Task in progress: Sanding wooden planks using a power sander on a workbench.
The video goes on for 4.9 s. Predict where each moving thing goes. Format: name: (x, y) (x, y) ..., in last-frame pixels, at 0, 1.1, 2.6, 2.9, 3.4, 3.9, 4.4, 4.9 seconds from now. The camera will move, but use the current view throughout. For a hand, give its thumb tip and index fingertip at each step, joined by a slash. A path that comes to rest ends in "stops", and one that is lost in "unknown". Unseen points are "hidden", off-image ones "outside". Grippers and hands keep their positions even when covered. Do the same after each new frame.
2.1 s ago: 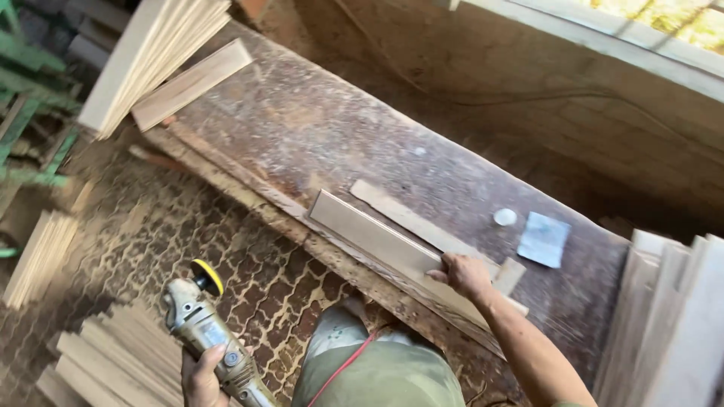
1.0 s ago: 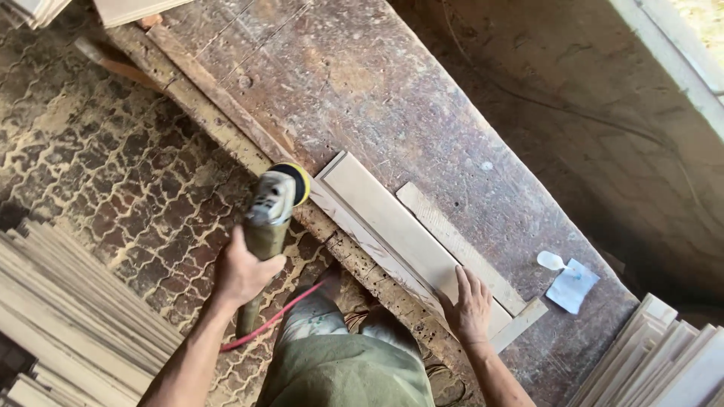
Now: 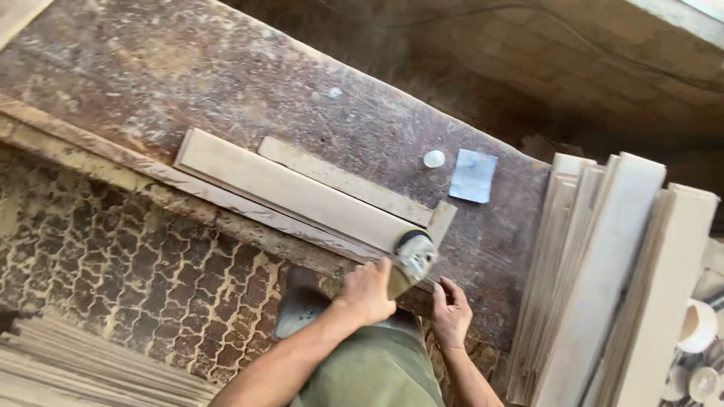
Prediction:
power sander with yellow disc: (405, 267) (348, 234) (328, 245) (382, 267) (197, 209) (390, 282) (240, 219) (229, 238)
pale beige wooden plank: (300, 194) (300, 194) (270, 198) (246, 201) (249, 193) (251, 230) (240, 216) (238, 211)
left hand: (381, 299)/(377, 265) (341, 276)/(325, 242) (321, 288)/(307, 256) (350, 297)/(350, 263) (213, 236)/(193, 215) (371, 314)/(364, 277) (243, 258)/(212, 221) (241, 265)/(221, 241)
right hand: (437, 287)/(441, 278) (453, 254)/(456, 249) (445, 241)/(447, 241) (429, 238)/(437, 235) (434, 231)/(441, 233) (421, 233)/(429, 233) (426, 229)/(435, 229) (425, 231)/(434, 230)

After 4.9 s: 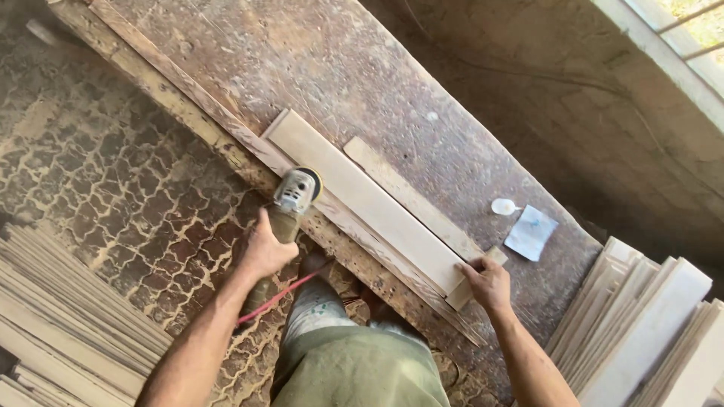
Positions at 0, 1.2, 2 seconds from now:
power sander with yellow disc: (286, 215) (390, 280) (301, 192)
left hand: (293, 244)/(274, 215) (369, 309)/(363, 272) (293, 228)/(274, 189)
right hand: (458, 266)/(466, 268) (450, 260)/(453, 254) (449, 263)/(462, 253)

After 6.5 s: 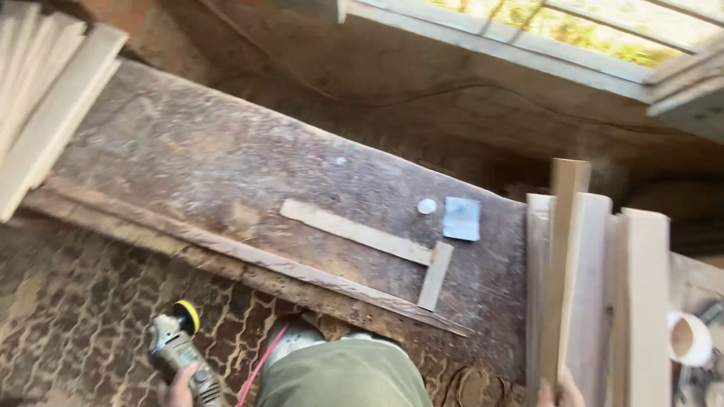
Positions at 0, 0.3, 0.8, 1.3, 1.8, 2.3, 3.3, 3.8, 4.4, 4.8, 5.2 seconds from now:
power sander with yellow disc: (184, 360) (187, 347) (197, 294) (202, 251) (230, 243) (368, 286) (293, 260) (374, 288) (211, 243) (352, 284) (320, 272)
pale whitish wooden plank: (562, 277) (367, 258) (331, 251) (341, 249) (333, 245) (293, 244) (319, 247) (317, 242) stops
left hand: (192, 368)/(187, 363) (196, 358)/(191, 349) (209, 311)/(202, 295) (221, 280)/(202, 267) (240, 272)/(220, 259) (353, 320)/(348, 290) (299, 290)/(277, 269) (366, 321)/(353, 291) (226, 267)/(198, 246) (348, 320)/(330, 286) (319, 311)/(297, 282)
right hand: (548, 381)/(553, 357) (412, 292)/(399, 271) (348, 283)/(356, 255) (368, 280)/(367, 252) (382, 305)/(388, 285) (358, 297)/(352, 296) (428, 291)/(431, 287) (435, 287)/(439, 285) (416, 280)/(441, 280) (441, 274)/(444, 276) (428, 274)/(449, 267)

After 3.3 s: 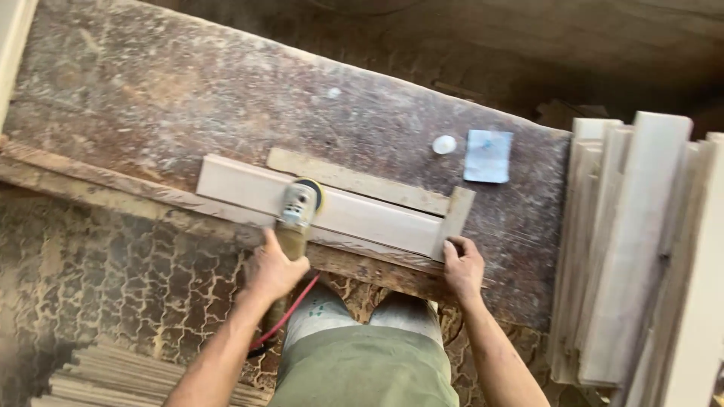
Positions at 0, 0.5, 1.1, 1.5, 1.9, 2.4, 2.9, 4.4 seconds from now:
power sander with yellow disc: (294, 226) (388, 248) (200, 216) (363, 245) (326, 236) (229, 217) (398, 259) (384, 268)
pale whitish wooden plank: (322, 208) (318, 203) (317, 210) (314, 205) (314, 205) (309, 199) (317, 207) (310, 205)
left hand: (305, 259)/(278, 236) (382, 283)/(365, 252) (221, 242)/(188, 220) (362, 284)/(339, 249) (330, 279)/(303, 248) (248, 250)/(218, 228) (387, 298)/(369, 262) (368, 308)/(359, 279)
right hand: (447, 243)/(450, 237) (456, 237)/(459, 233) (434, 230)/(461, 227) (462, 222)/(465, 223) (447, 225)/(471, 214) (429, 217)/(466, 201) (432, 222)/(453, 212) (441, 211)/(444, 211)

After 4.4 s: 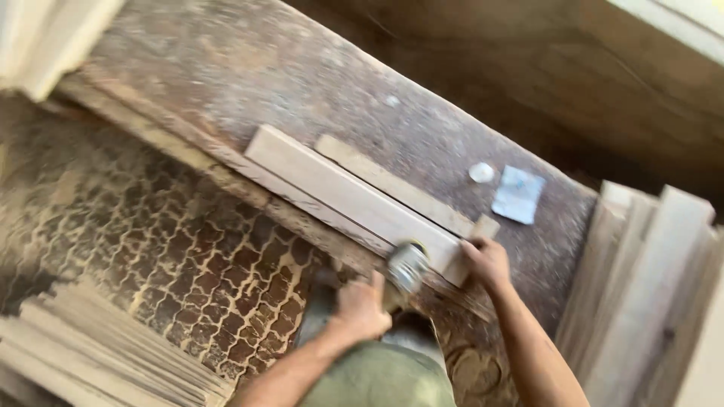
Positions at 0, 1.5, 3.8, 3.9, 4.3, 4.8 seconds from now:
power sander with yellow disc: (399, 280) hidden hidden hidden hidden (194, 248)
pale whitish wooden plank: (353, 200) (358, 212) hidden hidden hidden outside
pinkish wooden plank: (650, 300) (650, 300) (650, 300) (650, 300) (645, 273) (666, 269)
right hand: (464, 245)/(466, 247) (440, 228)/(465, 226) (485, 312)/(507, 321) (548, 355)/(598, 381) (541, 321)/(603, 345) (556, 365)/(619, 349)

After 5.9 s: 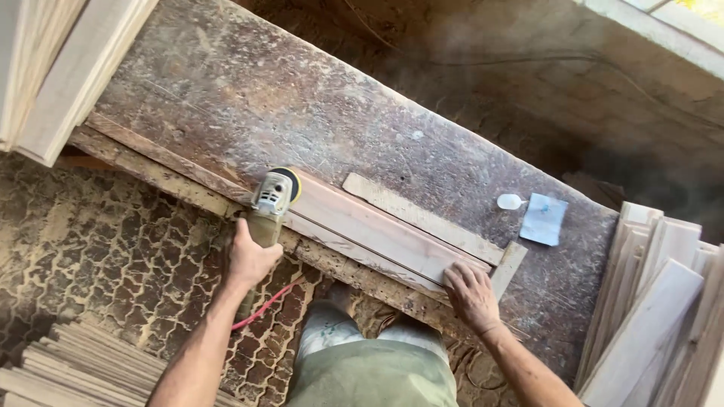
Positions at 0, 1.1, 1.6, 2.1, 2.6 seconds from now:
power sander with yellow disc: (268, 215) (362, 252) (328, 242) (411, 285) (274, 231)
left hand: (276, 249)/(257, 230) (356, 290)/(336, 258) (337, 280)/(307, 248) (398, 321)/(383, 285) (297, 268)/(266, 241)
right hand: (448, 287)/(445, 268) (480, 300)/(484, 290) (475, 272)/(479, 271) (471, 267)/(481, 260) (470, 263)/(479, 257)

